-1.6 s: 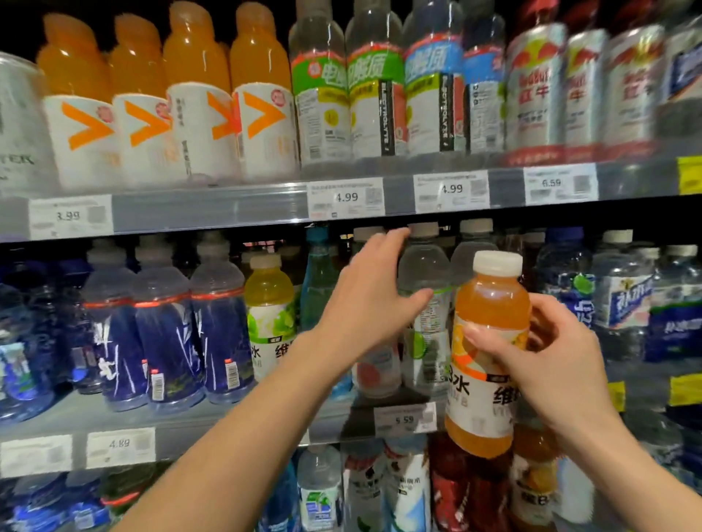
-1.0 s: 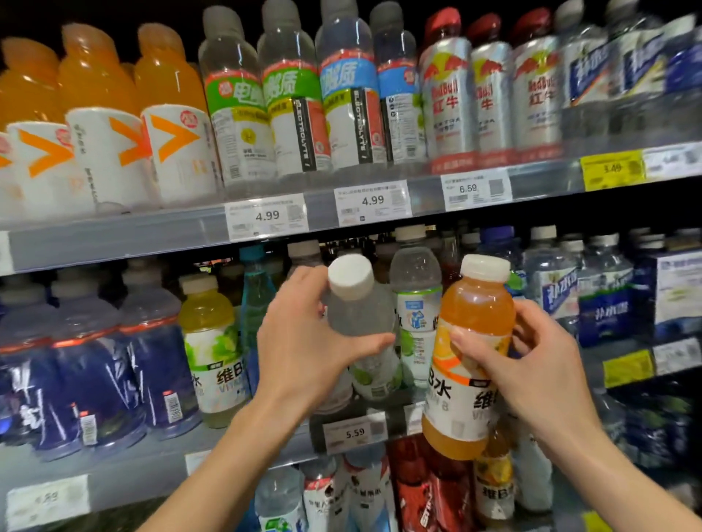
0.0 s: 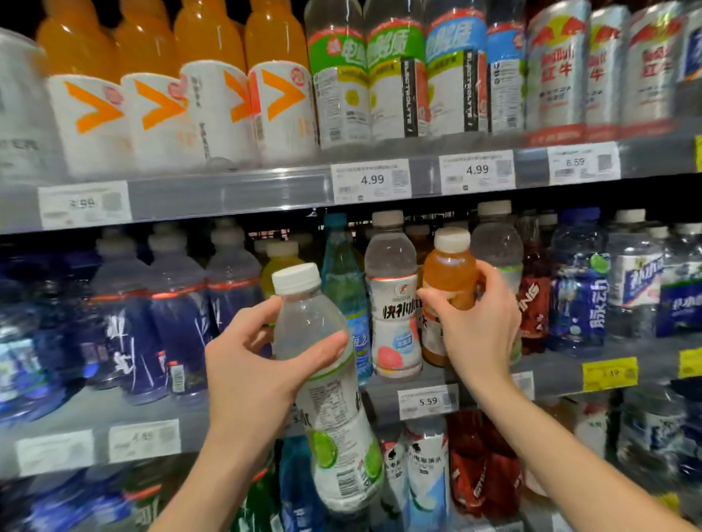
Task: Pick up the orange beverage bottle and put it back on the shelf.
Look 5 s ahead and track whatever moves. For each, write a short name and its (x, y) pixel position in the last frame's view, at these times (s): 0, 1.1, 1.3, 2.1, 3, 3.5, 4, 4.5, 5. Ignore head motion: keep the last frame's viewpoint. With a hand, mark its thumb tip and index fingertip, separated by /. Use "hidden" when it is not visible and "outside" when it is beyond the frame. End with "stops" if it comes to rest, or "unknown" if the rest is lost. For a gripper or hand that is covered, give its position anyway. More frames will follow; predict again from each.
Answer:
white lime drink bottle with white cap: (329, 389) (274, 409) (257, 437) outside outside outside outside outside outside
left hand: (347, 343)/(309, 299) (294, 349)/(251, 304) (283, 375)/(237, 325) outside outside outside outside outside outside
right hand: (423, 288)/(464, 262) (435, 288)/(473, 254) (352, 352)/(380, 300) outside outside outside outside outside outside

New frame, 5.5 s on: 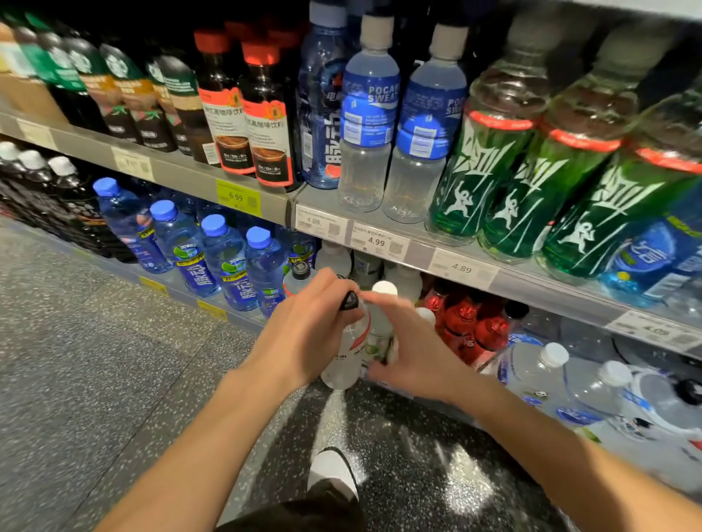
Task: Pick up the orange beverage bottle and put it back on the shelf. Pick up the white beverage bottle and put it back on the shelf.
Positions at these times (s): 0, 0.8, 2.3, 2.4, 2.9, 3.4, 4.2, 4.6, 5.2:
white electrolyte bottle with black cap: (346, 342) outside hidden hidden outside hidden outside outside outside
left hand: (360, 308)/(358, 295) outside outside outside outside outside outside outside outside
right hand: (360, 357)/(353, 296) (701, 388)/outside outside outside outside outside outside outside outside

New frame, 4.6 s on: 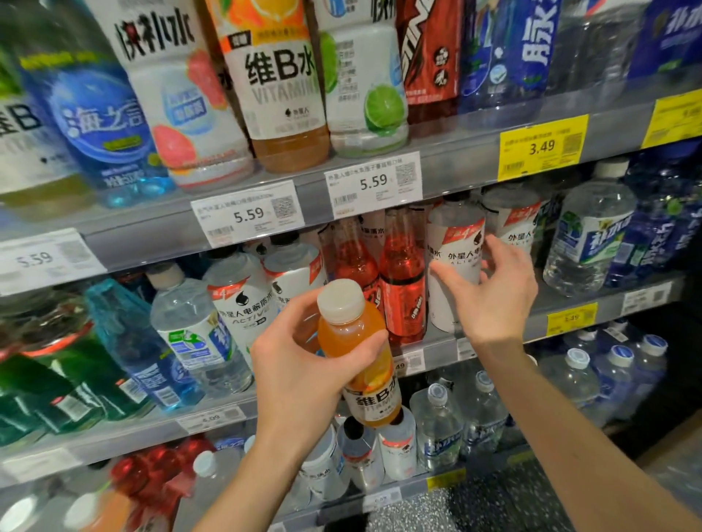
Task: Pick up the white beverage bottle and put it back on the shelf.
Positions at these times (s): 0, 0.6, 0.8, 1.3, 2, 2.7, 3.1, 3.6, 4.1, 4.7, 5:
white electrolyte bottle with black cap: (454, 261) (451, 275) stops
orange vitamin drink bottle: (360, 353) (324, 374) (274, 394) outside outside hidden hidden hidden hidden hidden hidden
white lime drink bottle with white cap: (362, 66) (362, 66) (362, 66) (362, 66) (362, 66) (362, 66) (362, 66) (362, 66) (362, 66) outside (181, 5)
left hand: (385, 340)/(347, 289) (352, 352)/(310, 286) (294, 381)/(242, 288) outside outside outside (213, 387)/(150, 195) outside outside outside unknown
right hand: (431, 259)/(480, 236) (316, 430)/(320, 334) (264, 446)/(255, 362) outside outside unknown

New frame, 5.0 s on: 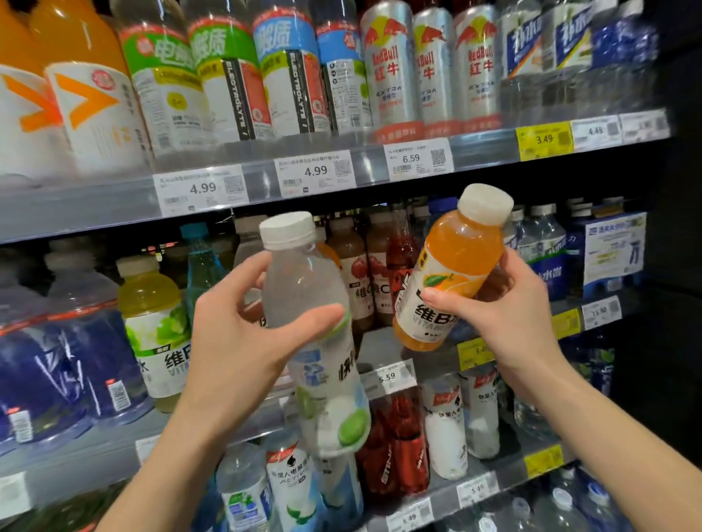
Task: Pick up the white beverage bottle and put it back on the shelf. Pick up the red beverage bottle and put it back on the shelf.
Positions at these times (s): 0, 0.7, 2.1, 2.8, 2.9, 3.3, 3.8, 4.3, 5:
orange vitamin drink bottle: (450, 269) (382, 286) (371, 312) stops
white lime drink bottle with white cap: (316, 340) (234, 446) (119, 530) outside outside outside outside outside outside
left hand: (351, 316)/(316, 263) (260, 418)/(240, 354) (108, 484)/(131, 399) outside outside outside outside outside outside
right hand: (426, 299)/(453, 254) (352, 299)/(379, 268) outside/(147, 420) outside outside outside outside outside outside

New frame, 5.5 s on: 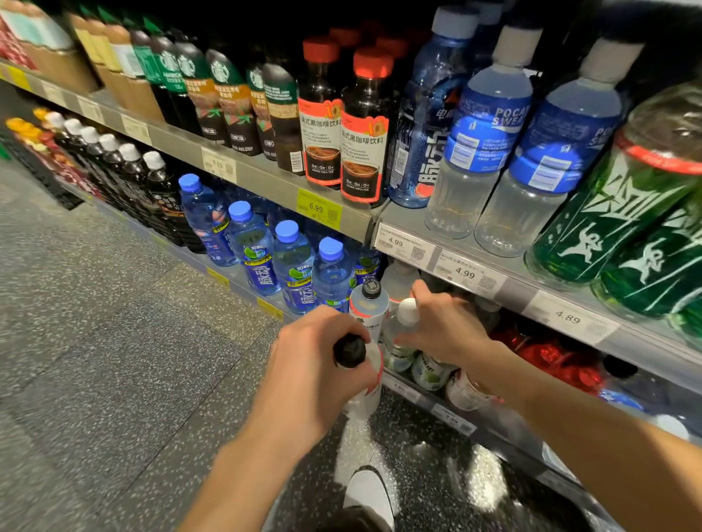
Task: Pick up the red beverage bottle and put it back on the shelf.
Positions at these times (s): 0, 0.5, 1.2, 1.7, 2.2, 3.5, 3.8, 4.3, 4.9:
white lime drink bottle with white cap: (400, 335) (415, 333) stops
white electrolyte bottle with black cap: (360, 378) (379, 368) outside hidden hidden hidden hidden hidden hidden
left hand: (375, 364)/(370, 348) (395, 360)/(393, 334) outside unknown
right hand: (395, 339)/(416, 304) (432, 335)/(418, 305) outside outside outside unknown

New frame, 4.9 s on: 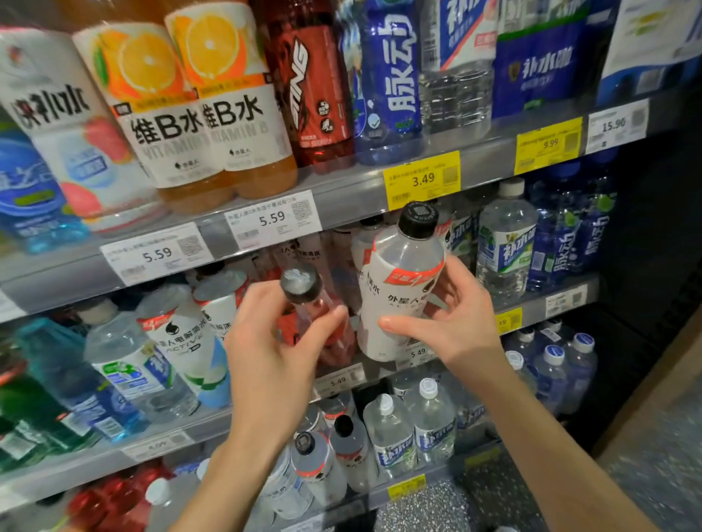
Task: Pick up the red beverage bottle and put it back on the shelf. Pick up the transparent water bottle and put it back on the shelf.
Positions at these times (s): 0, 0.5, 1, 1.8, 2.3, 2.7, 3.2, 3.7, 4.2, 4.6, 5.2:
white electrolyte bottle with black cap: (399, 285) (339, 294) stops
red Sting drink bottle: (320, 320) (249, 387) (231, 384) (209, 381) (23, 466) outside outside outside (118, 528) outside hidden
left hand: (344, 308)/(324, 306) (250, 366)/(240, 355) (226, 367)/(218, 357) (204, 359)/(192, 347) outside outside outside outside/(89, 526) (122, 527)/(119, 506) outside/(91, 501) (149, 475)/(137, 422)
right hand: (384, 327)/(405, 263) (313, 323)/(351, 264) (316, 319)/(355, 276) (258, 380)/(245, 339) outside outside outside outside/(114, 518) outside/(161, 506) (171, 526)/(165, 497) (272, 429)/(275, 399)

